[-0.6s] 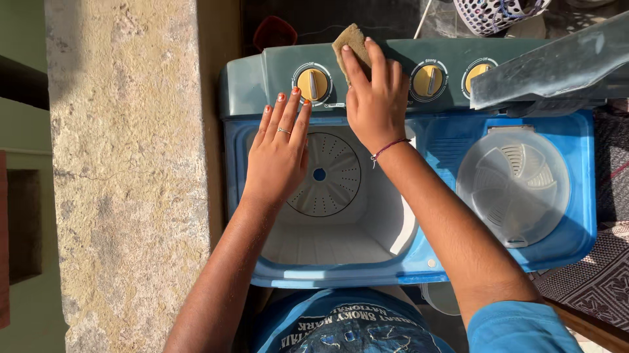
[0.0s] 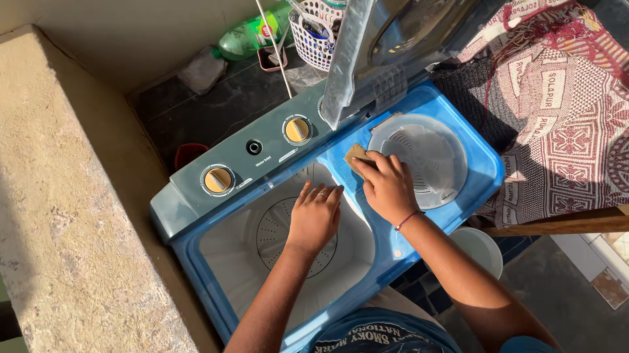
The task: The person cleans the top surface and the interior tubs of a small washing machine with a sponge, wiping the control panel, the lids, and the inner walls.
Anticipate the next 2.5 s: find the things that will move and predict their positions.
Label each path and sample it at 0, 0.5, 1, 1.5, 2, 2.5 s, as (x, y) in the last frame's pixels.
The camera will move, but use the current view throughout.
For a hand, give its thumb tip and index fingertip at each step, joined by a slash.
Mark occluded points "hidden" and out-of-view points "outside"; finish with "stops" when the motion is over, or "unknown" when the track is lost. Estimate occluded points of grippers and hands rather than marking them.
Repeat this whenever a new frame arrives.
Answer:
yellow-brown sponge: (358, 157) (444, 161) outside (559, 90) (497, 103) (402, 77)
translucent grey spin tub lid with yellow ring: (398, 47) (398, 47) (450, 35) (422, 126) (432, 121) (432, 121)
left hand: (335, 204)/(339, 187) (379, 139)/(380, 113) (329, 86)/(337, 37) (355, 203)/(388, 194) (346, 198)/(374, 188) (344, 144)/(320, 95)
right hand: (367, 181)/(353, 165) (444, 162)/(452, 136) outside (549, 121)/(576, 83) (493, 129)/(507, 91) (393, 88)/(402, 62)

